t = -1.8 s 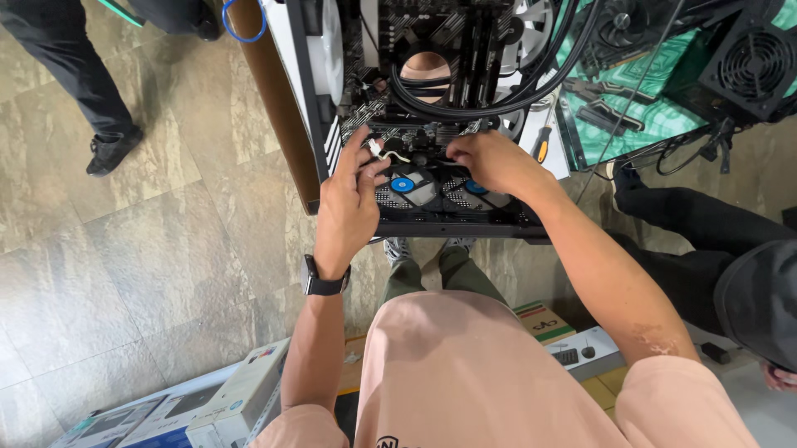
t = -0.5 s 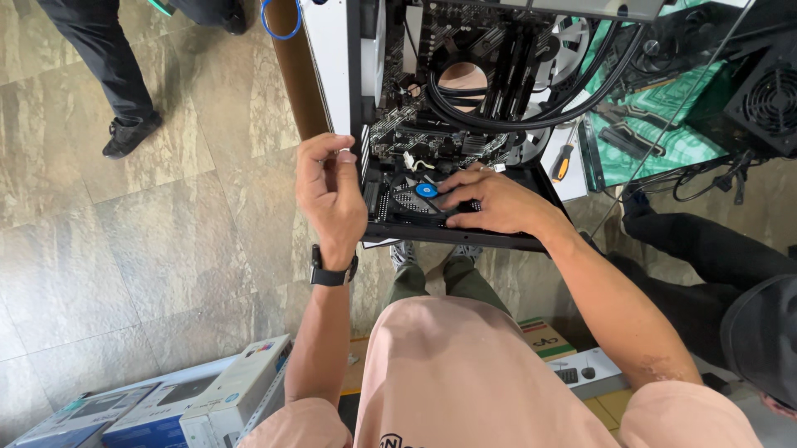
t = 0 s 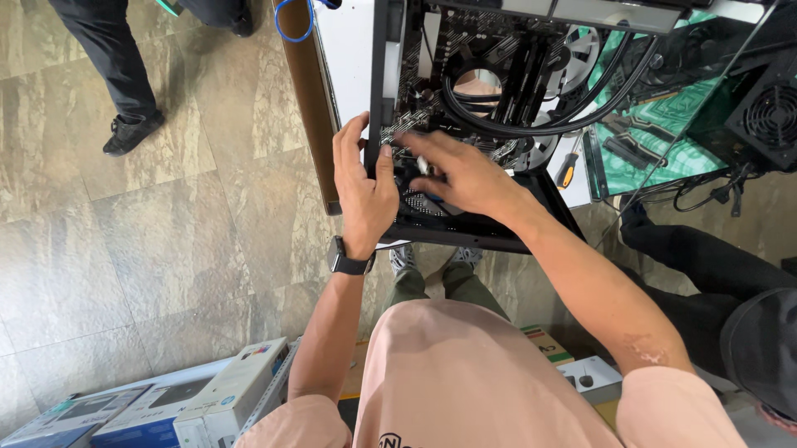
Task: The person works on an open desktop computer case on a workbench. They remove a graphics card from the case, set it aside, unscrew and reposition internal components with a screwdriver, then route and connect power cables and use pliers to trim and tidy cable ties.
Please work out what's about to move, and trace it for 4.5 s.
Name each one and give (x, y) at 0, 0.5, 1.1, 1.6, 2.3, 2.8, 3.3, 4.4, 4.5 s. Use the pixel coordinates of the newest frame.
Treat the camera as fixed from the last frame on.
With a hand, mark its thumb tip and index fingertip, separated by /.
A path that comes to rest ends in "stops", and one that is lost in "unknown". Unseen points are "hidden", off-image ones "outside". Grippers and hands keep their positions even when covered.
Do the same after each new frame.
black desktop computer case: (486, 112) (517, 117) (530, 96) (533, 92) (535, 85) (526, 83) (548, 83) (705, 106) (682, 102)
black and orange screwdriver: (569, 165) (569, 165) (569, 165) (569, 165) (569, 165) (569, 165) (569, 165) (736, 154) (722, 150)
fan cable with white connector: (425, 165) (479, 166) (492, 146) (484, 142) hidden hidden hidden hidden hidden
left hand: (382, 148)/(364, 113) (419, 150)/(400, 114) (440, 124)/(425, 91) (444, 119)/(428, 85) (447, 111)/(430, 79) (440, 109)/(424, 78) (462, 112)/(449, 82) outside (767, 202)/(778, 195)
right hand: (420, 186)/(409, 144) (495, 173)/(488, 166) (491, 158)/(493, 148) (482, 147)/(493, 143) (486, 143)/(484, 144) (486, 133)/(479, 135) (507, 164)/(496, 144) (674, 170)/(676, 154) (661, 164)/(669, 148)

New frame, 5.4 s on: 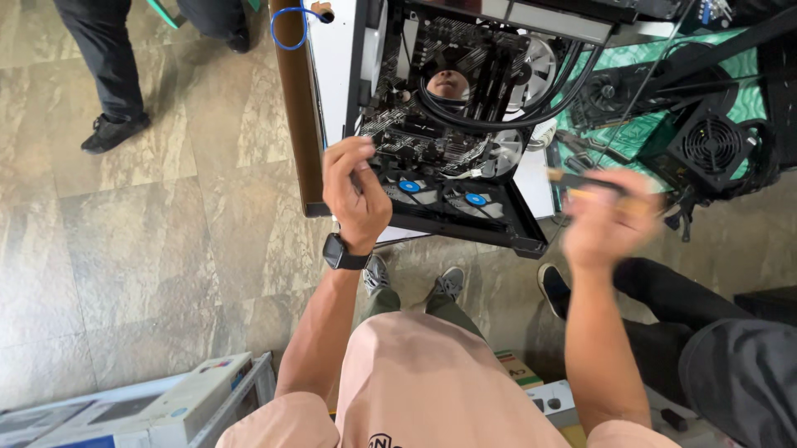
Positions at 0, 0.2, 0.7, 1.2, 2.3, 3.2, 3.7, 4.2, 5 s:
black desktop computer case: (455, 115) (448, 115) (443, 125) (448, 131) (454, 104) (428, 114) (421, 117) (431, 119) (495, 131)
black and orange screwdriver: (575, 182) (473, 182) (440, 178) (434, 186) (440, 178) (409, 189) (403, 203) (455, 176) (508, 184)
left hand: (356, 157)/(365, 147) (338, 150)/(348, 138) (342, 159)/(347, 130) (344, 166)/(353, 140) (357, 158)/(374, 134) (338, 165)/(355, 143) (334, 170)/(351, 147) (345, 170)/(363, 152) (487, 187)/(488, 152)
right hand: (602, 184)/(602, 175) (461, 179)/(470, 174) (432, 178)/(444, 172) (426, 187)/(437, 178) (432, 186)/(440, 173) (409, 199)/(408, 185) (407, 215)/(411, 197) (481, 170)/(470, 175) (530, 184)/(507, 180)

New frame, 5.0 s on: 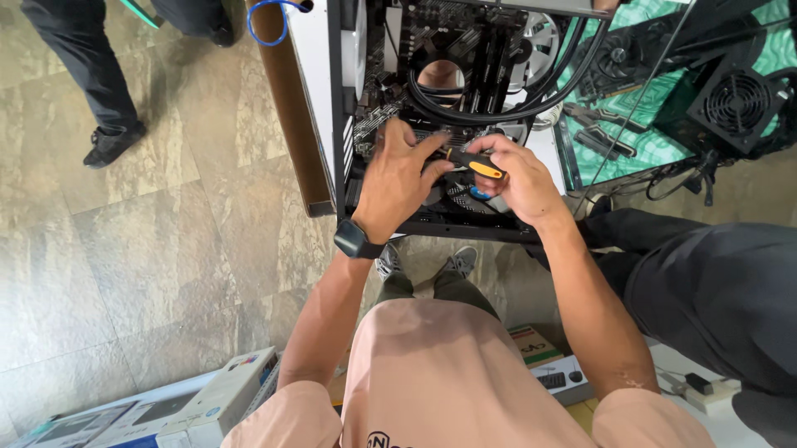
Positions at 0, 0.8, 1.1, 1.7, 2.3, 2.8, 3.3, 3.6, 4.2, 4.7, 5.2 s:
black desktop computer case: (451, 109) (423, 144) (416, 143) (410, 144) (404, 130) (408, 123) (413, 121) (418, 124) (413, 116) (410, 114) (409, 123)
black and orange screwdriver: (468, 162) (347, 161) (349, 164) (346, 169) (341, 165) (346, 162) (343, 164) (355, 167) (351, 163) (349, 180) (341, 185)
fan cable with white connector: hidden (442, 185) (428, 193) (420, 189) (418, 180) (422, 173) (415, 173) (416, 183) (414, 183) (413, 183) (405, 157)
left hand: (450, 166)/(446, 132) (345, 175)/(326, 178) (332, 178)/(320, 175) (333, 184)/(318, 182) (328, 175)/(317, 169) (331, 173)/(321, 167) (330, 173)/(323, 162) (338, 176)/(328, 164) (334, 176)/(326, 161) (333, 161)/(322, 166) (323, 164)/(315, 171)
right hand: (496, 157)/(474, 155) (455, 188)/(456, 185) (438, 191)/(437, 190) (430, 188)/(430, 185) (424, 176)/(430, 181) (443, 165)/(443, 166) (430, 168)/(428, 173) (431, 190)/(432, 192) (398, 179)/(400, 178) (427, 185)/(423, 182) (405, 164)/(406, 153)

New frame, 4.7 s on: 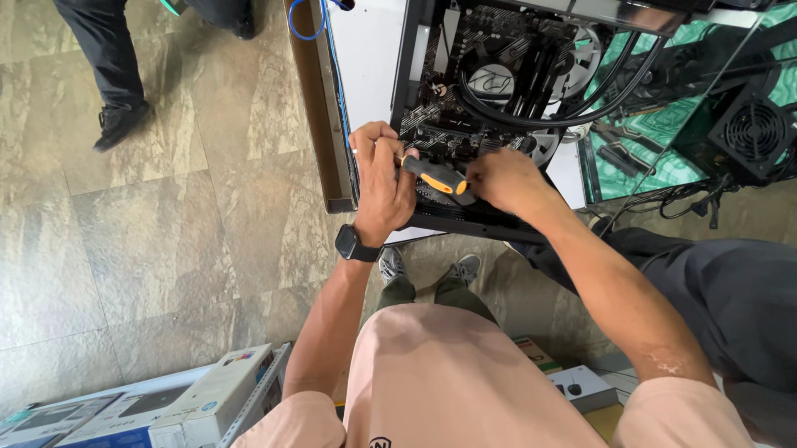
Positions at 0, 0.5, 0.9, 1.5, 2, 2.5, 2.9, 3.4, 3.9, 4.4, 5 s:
black and orange screwdriver: (426, 172) (419, 175) (419, 175) (413, 175) (415, 173) (418, 180) (424, 170) (512, 154) (484, 176) (473, 182) (484, 182)
fan cable with white connector: (470, 182) (467, 154) (450, 147) (451, 167) hidden hidden hidden hidden hidden hidden hidden
left hand: (411, 152)/(402, 156) (403, 154)/(397, 160) (403, 153)/(395, 160) (400, 150)/(392, 158) (399, 149)/(393, 158) (402, 156)/(395, 163) (406, 147)/(396, 153) (447, 167)/(465, 134) (403, 142)/(407, 104) (402, 145)/(411, 102) (404, 144)/(419, 115)
right hand: (478, 185)/(474, 183) (461, 163)/(461, 153) (453, 166)/(453, 164) (454, 168)/(457, 165) (448, 163)/(444, 162) (455, 166)/(452, 163) (444, 166)/(446, 153) (499, 158)/(512, 138) (475, 181)/(480, 163) (476, 190)/(468, 180) (480, 186)/(480, 179)

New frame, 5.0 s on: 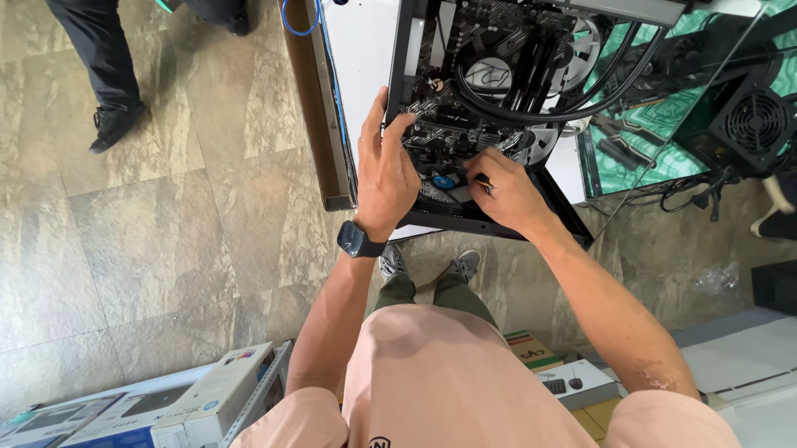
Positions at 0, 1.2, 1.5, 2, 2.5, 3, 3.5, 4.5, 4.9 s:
black desktop computer case: (496, 109) (494, 107) (494, 106) (496, 99) (496, 94) (502, 98) (503, 99) (508, 93) (501, 82)
left hand: (396, 143)/(410, 113) (396, 143)/(411, 119) (397, 141)/(411, 118) (394, 140)/(414, 114) (396, 136)/(415, 112) (400, 137)/(419, 114) (399, 138)/(421, 116) (403, 134)/(426, 112) (397, 133)/(421, 107)
right hand: (475, 185)/(476, 178) (470, 177)/(471, 167) (466, 179)/(466, 168) (464, 180)/(464, 171) (466, 179)/(465, 167) (468, 177)/(469, 166) (472, 174)/(475, 164) (474, 173)/(473, 164) (467, 172)/(468, 163)

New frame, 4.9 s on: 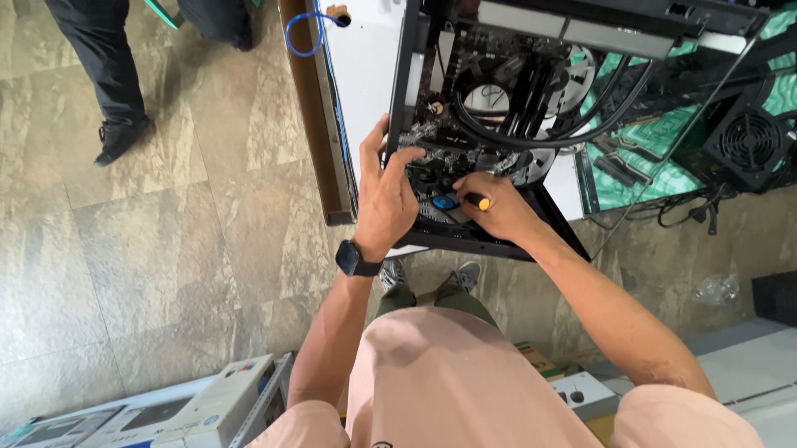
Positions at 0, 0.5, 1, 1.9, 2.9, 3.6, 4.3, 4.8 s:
black desktop computer case: (496, 128) (490, 124) (497, 136) (530, 140) (611, 129) (617, 131) (603, 264) (601, 291)
black and orange screwdriver: (473, 199) (494, 183) (478, 188) (691, 184) (667, 137) (693, 175) (744, 250) (744, 250)
left hand: (395, 173)/(418, 151) (391, 170)/(414, 148) (390, 165)/(411, 151) (478, 186)/(494, 189) (713, 167)/(696, 134) (686, 167)/(689, 138) (622, 268)/(523, 237) (596, 328)/(495, 306)
right hand: (465, 206)/(465, 197) (475, 189)/(479, 182) (464, 199)/(464, 185) (734, 178)/(702, 178) (675, 147)/(687, 143) (754, 105)/outside (717, 275)/(743, 252) (621, 359)/(660, 366)

